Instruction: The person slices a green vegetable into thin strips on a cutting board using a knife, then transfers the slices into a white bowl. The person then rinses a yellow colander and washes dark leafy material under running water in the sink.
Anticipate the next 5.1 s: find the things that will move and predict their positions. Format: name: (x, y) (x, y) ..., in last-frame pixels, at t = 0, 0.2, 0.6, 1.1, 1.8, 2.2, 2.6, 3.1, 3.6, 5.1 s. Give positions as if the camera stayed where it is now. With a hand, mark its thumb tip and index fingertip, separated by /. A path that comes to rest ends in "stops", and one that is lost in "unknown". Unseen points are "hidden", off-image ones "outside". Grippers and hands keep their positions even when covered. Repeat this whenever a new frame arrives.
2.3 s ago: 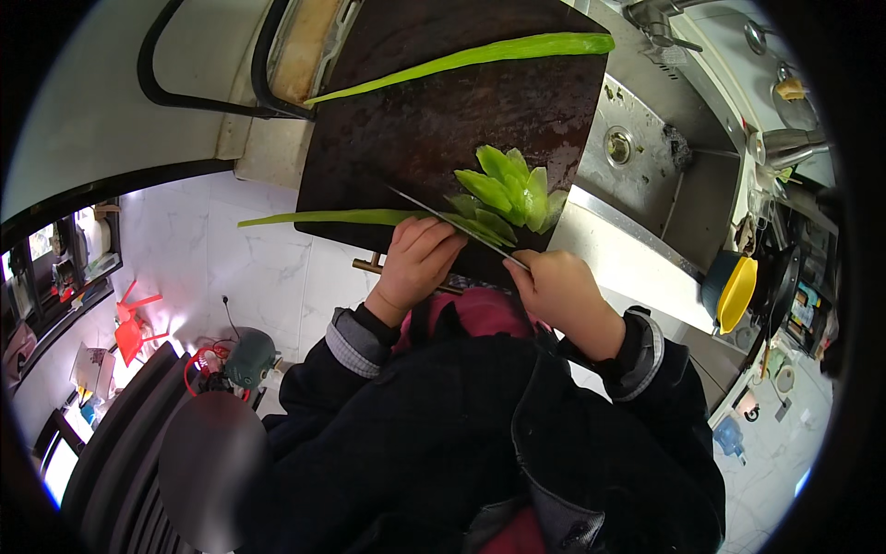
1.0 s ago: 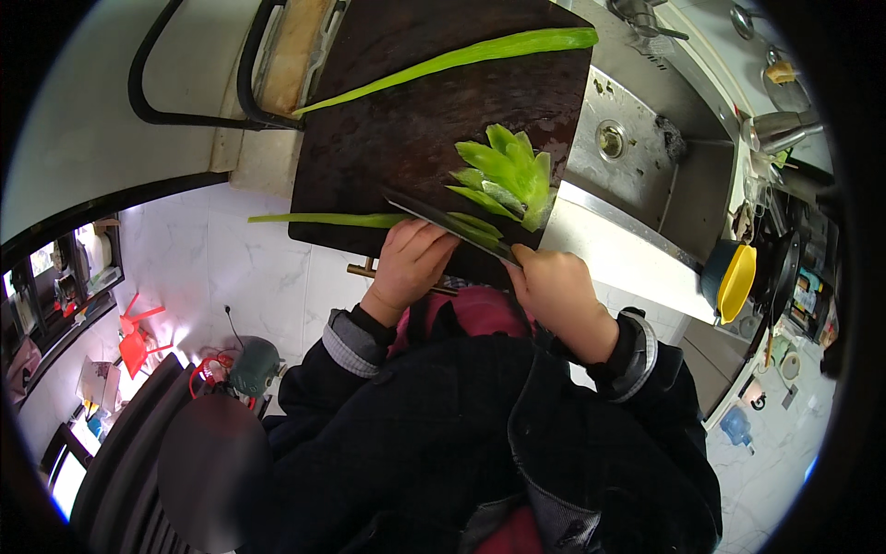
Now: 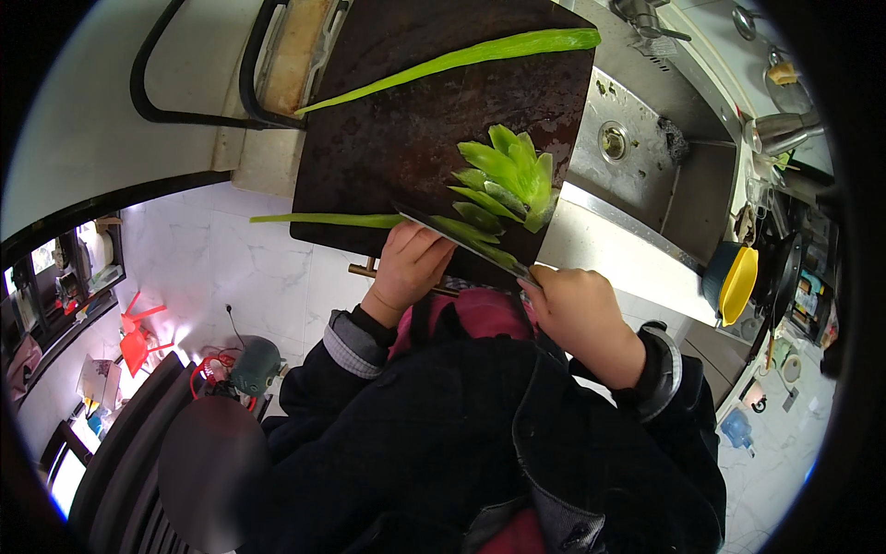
kitchen knife: (471, 247) (457, 231) (464, 240) (473, 223) (457, 235) (460, 236) (470, 242) (457, 235) (459, 237) (471, 237)
peeled green celtuce stalk: (363, 220) (360, 219) (360, 219) (389, 221) (378, 220) (376, 219) (375, 220) (371, 216) (370, 216) (384, 209)
left hand: (446, 248)/(454, 236) (449, 248)/(455, 236) (446, 249)/(456, 236) (469, 259)/(480, 246) (453, 252)/(465, 237) (452, 253)/(465, 238) (452, 255)/(465, 240) (443, 247)/(449, 233) (441, 248)/(449, 235) (438, 240)/(446, 227)
right hand: (525, 285)/(539, 287) (502, 261)/(516, 264) (513, 275)/(532, 280) (513, 257)/(528, 265) (509, 268)/(522, 265) (510, 272)/(526, 274) (521, 277)/(532, 277) (508, 272)/(524, 273) (510, 273)/(523, 274) (523, 281)/(533, 276)

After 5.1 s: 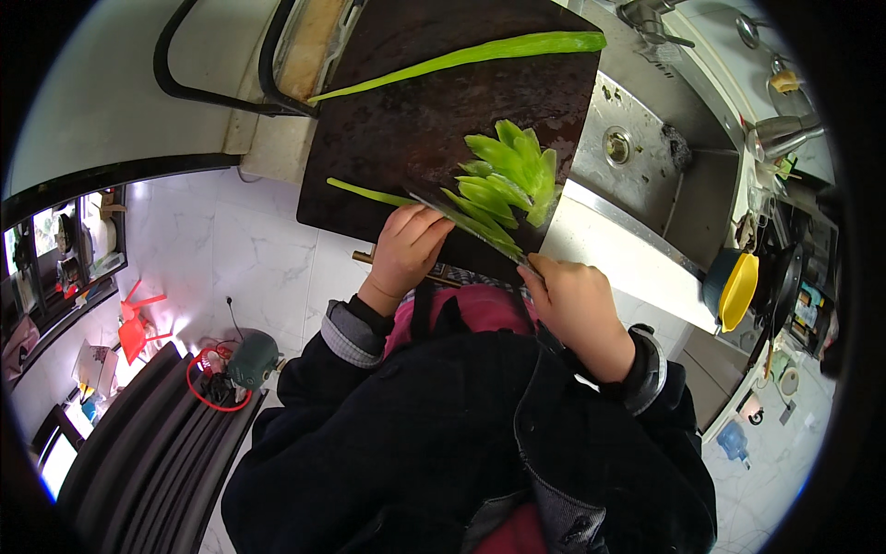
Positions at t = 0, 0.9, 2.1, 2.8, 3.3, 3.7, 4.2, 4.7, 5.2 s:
peeled green celtuce stalk: (390, 199) (389, 197) (398, 200) (397, 200) (416, 204) (431, 207) (416, 200) stops
right hand: (525, 274)/(535, 269) (525, 279)/(543, 285) (517, 276)/(538, 286) (520, 280)/(534, 284) (512, 273)/(531, 284) (512, 256)/(530, 269) (523, 282)/(540, 288) (514, 270)/(525, 271) (506, 271)/(528, 282)

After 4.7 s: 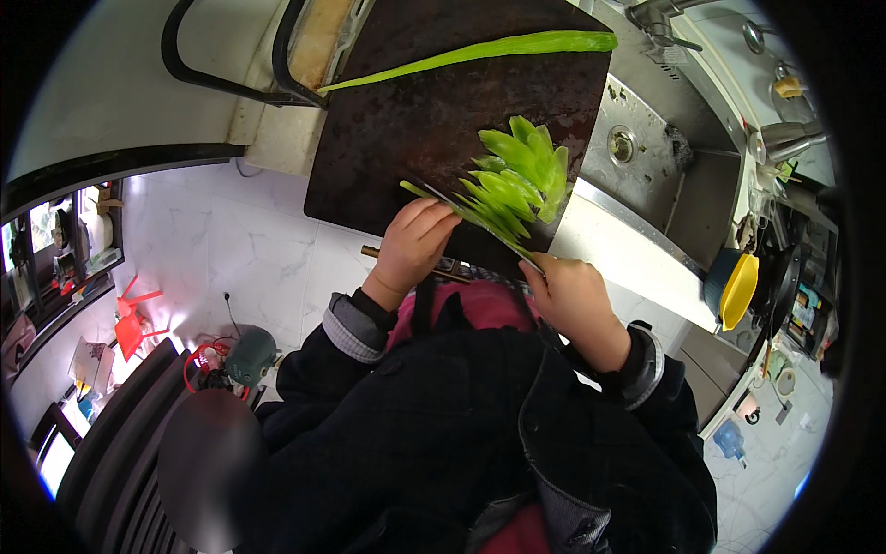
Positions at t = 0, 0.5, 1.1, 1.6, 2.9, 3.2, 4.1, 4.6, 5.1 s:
kitchen knife: (483, 226) (480, 227) (484, 218) (487, 228) (477, 224) (479, 224) (544, 196) (554, 232) (533, 242)
peeled green celtuce stalk: (422, 194) (420, 192) (445, 207) (425, 191) (423, 188) hidden hidden hidden hidden
pile of green vegetable slices: (518, 176) (518, 176) (518, 176) (518, 176) (518, 176) (518, 176) (535, 173) (524, 160) (499, 169)
left hand: (447, 228)/(457, 216) (445, 230)/(455, 217) (463, 247)/(476, 233) (426, 218)/(435, 204) (427, 216)/(435, 203) (427, 216)/(435, 202) (513, 259)/(530, 212) (506, 231)/(532, 160) (470, 68)/(467, 27)
right hand: (524, 267)/(534, 268) (517, 267)/(537, 279) (521, 260)/(537, 275) (525, 271)/(542, 284) (513, 265)/(531, 276) (515, 265)/(536, 279) (587, 250)/(597, 193) (595, 277)/(603, 228) (581, 276)/(587, 275)

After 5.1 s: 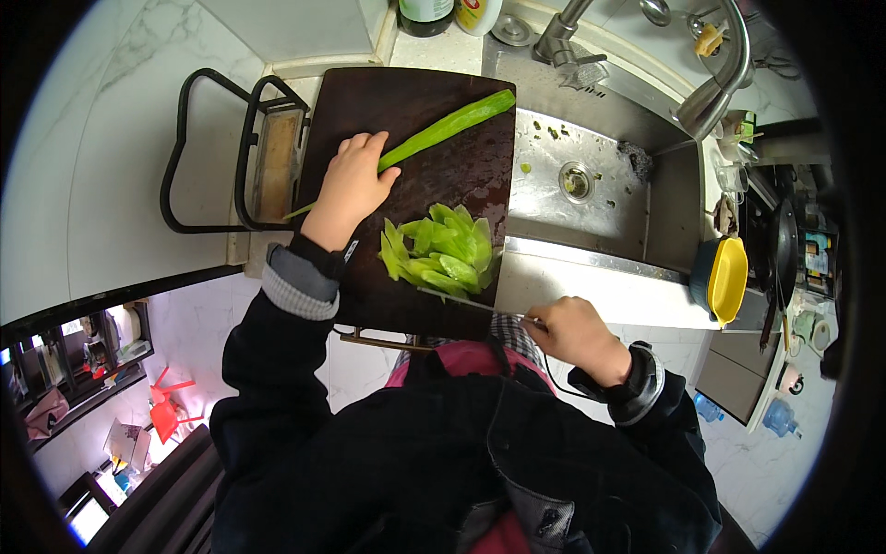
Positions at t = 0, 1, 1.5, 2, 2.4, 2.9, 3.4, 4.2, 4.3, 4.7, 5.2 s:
kitchen knife: (478, 305) (509, 277) (512, 262) (511, 238) (516, 247) (497, 269) (453, 301) (451, 308) (455, 311) (446, 304) (446, 304)
peeled green celtuce stalk: (407, 148) (411, 186) (380, 334) (334, 321) (181, 235) (366, 297) (355, 286) (355, 293) stops
pile of green vegetable slices: (438, 249) (439, 241) (433, 222) stops
left hand: (393, 171)/(383, 134) (336, 233)/(336, 203) (316, 360)/(317, 337) (259, 358)/(257, 329) (143, 336)/(131, 308) (327, 313)/(332, 296) (429, 324)/(434, 311) stops
right hand: (527, 324)/(536, 322) (559, 282)/(562, 275) (565, 264)/(562, 258) (564, 234)/(565, 229) (567, 253)/(565, 245) (541, 298)/(545, 294) (511, 333)/(505, 312) (511, 335)/(509, 321) (515, 339)/(514, 324) (501, 330)/(505, 321) (501, 336)/(508, 330)

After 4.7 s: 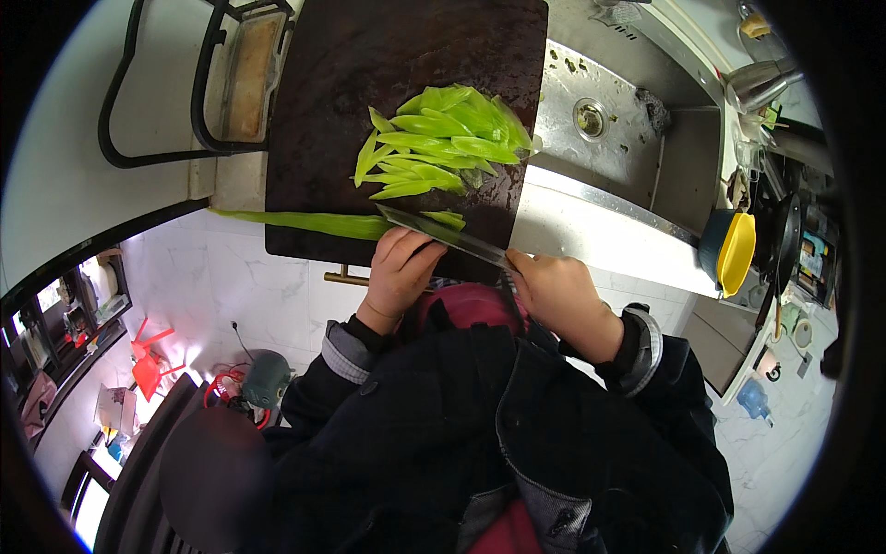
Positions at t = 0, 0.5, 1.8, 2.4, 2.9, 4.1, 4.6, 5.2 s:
kitchen knife: (451, 238) (451, 239) (449, 237) (443, 232) (441, 232) (442, 237) (438, 233) (433, 231)
right hand: (515, 273)/(518, 263) (515, 280)/(523, 274) (514, 278)/(516, 265) (503, 270)/(504, 256) (501, 273)/(505, 260) (502, 280)/(509, 267) (494, 271)/(501, 262) (487, 268)/(496, 260)

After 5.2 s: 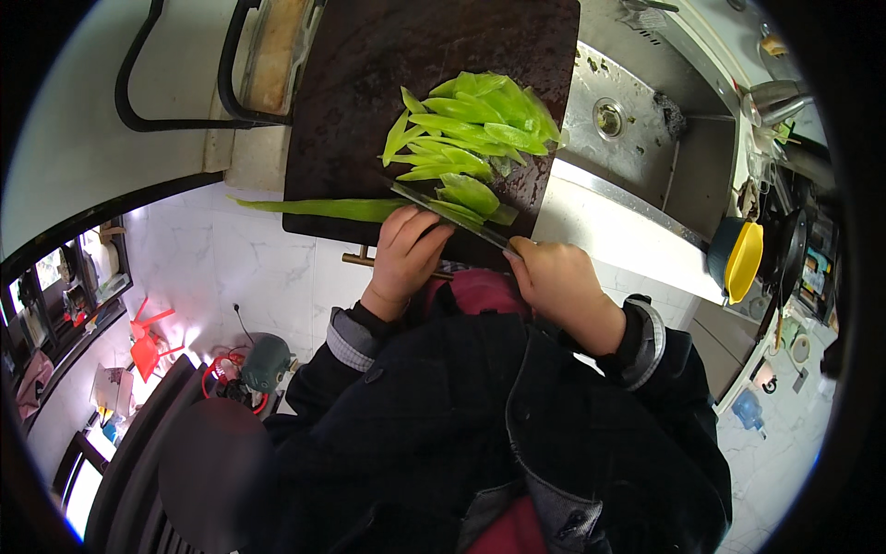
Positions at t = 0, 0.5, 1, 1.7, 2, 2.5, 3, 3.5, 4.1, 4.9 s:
kitchen knife: (457, 217) (457, 219) (458, 223) (447, 218) (475, 203) (463, 240) (448, 227) (444, 223) (452, 232) (471, 213)
left hand: (442, 236)/(449, 226) (442, 236)/(447, 227) (443, 234)/(448, 223) (441, 235)/(447, 224) (425, 227)/(421, 218) stops
right hand: (509, 258)/(518, 250) (512, 262)/(520, 252) (512, 265)/(524, 261) (496, 255)/(508, 253) (513, 246)/(523, 244) (527, 287)/(538, 281) (511, 272)/(521, 265) (498, 264)/(510, 258) (513, 273)/(527, 273) (515, 249)/(523, 244)

